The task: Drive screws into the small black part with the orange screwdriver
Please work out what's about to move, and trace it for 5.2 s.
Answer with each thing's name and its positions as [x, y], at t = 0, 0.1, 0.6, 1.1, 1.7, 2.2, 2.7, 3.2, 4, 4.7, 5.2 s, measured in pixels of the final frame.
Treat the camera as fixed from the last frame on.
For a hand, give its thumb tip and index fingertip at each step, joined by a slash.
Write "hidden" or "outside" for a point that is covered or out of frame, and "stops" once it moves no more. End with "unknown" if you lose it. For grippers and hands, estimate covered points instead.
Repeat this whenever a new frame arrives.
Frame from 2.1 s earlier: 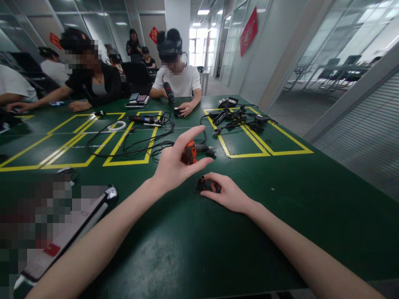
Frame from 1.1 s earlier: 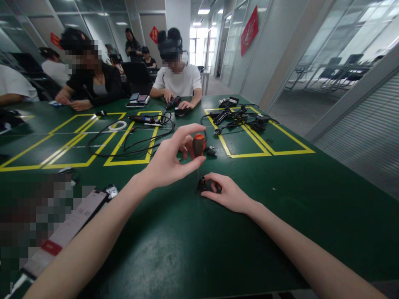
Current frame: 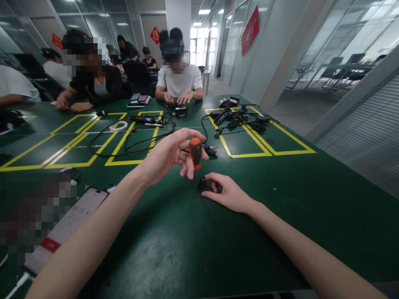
left hand: [199, 132]/[202, 143] [199, 135]/[209, 143] [203, 137]/[202, 147] [204, 136]/[207, 144] [204, 136]/[207, 145] [203, 137]/[209, 142] [198, 134]/[207, 146] [204, 137]/[207, 152] [203, 136]/[209, 145] [202, 134]/[208, 143] [200, 132]/[205, 150]

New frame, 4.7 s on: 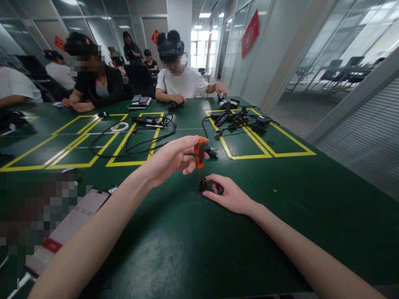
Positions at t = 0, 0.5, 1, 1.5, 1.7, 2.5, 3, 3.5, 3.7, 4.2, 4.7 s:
left hand: [203, 136]/[209, 145] [202, 133]/[206, 151] [202, 134]/[208, 154] [205, 136]/[210, 152] [206, 135]/[208, 154] [201, 135]/[209, 148] [208, 144]/[203, 150] [206, 139]/[208, 151] [207, 139]/[210, 153] [205, 137]/[210, 150] [205, 135]/[208, 152]

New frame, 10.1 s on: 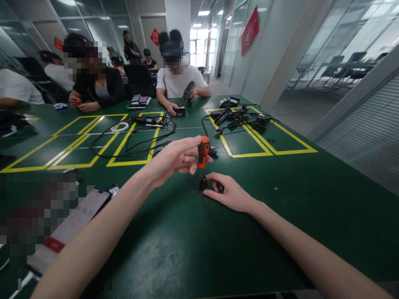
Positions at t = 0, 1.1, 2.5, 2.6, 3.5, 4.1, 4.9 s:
orange and black screwdriver: [203, 158] [200, 156] [198, 156] [198, 156] [198, 154] [190, 148] [183, 184]
left hand: [208, 137]/[207, 152] [207, 136]/[208, 155] [206, 137]/[206, 151] [206, 137]/[205, 152] [202, 131]/[205, 148] [197, 125]/[193, 143] [199, 163]/[198, 155]
right hand: [203, 192]/[203, 185] [202, 191]/[203, 185] [203, 191]/[203, 186] [204, 191]/[202, 185] [204, 192]/[203, 185] [203, 193]/[202, 186] [202, 189]/[210, 192]

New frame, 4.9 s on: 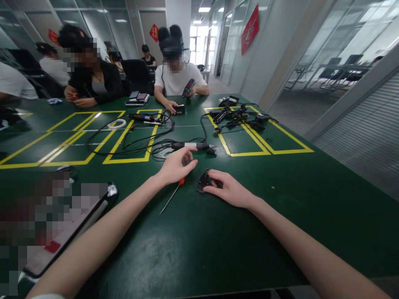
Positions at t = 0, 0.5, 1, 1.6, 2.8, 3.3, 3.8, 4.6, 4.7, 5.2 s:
orange and black screwdriver: [180, 183] [175, 191] [175, 191] [182, 180] [197, 150] [199, 150] [203, 154] [198, 151] [200, 157] [201, 159]
small black part: [208, 182] [208, 184] [209, 186] [215, 177] [208, 183] stops
left hand: [197, 161]/[197, 154] [208, 183]/[217, 173] [207, 178]/[213, 178] [192, 169]/[188, 166] [197, 146]/[203, 127] [198, 146]/[204, 127] [208, 155]/[212, 134] [210, 153]/[213, 140] [204, 147]/[217, 135] [214, 148]/[204, 144]
right hand: [200, 188]/[207, 190] [209, 188]/[200, 189] [208, 185]/[200, 189] [208, 183]/[203, 176] [199, 194]/[203, 185] stops

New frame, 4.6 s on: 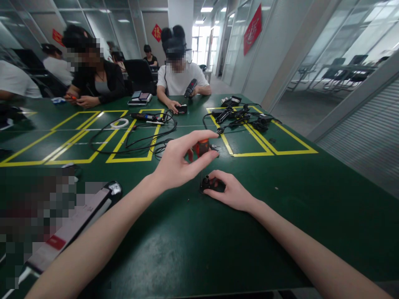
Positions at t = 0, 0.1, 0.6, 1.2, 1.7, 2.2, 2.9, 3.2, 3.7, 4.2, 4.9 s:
orange and black screwdriver: [203, 150] [205, 156] [206, 159] [206, 155] [203, 155] [201, 155] [203, 156] [204, 158] [207, 159] [204, 155] [207, 155]
left hand: [215, 153]/[217, 139] [208, 147]/[221, 134] [220, 148]/[209, 144] [213, 136]/[210, 147] [211, 133]/[210, 148] [209, 133]/[210, 148] [210, 132]/[209, 148] [214, 138]/[214, 144] [214, 138]/[213, 147] [210, 134]/[212, 146] [212, 136]/[214, 143]

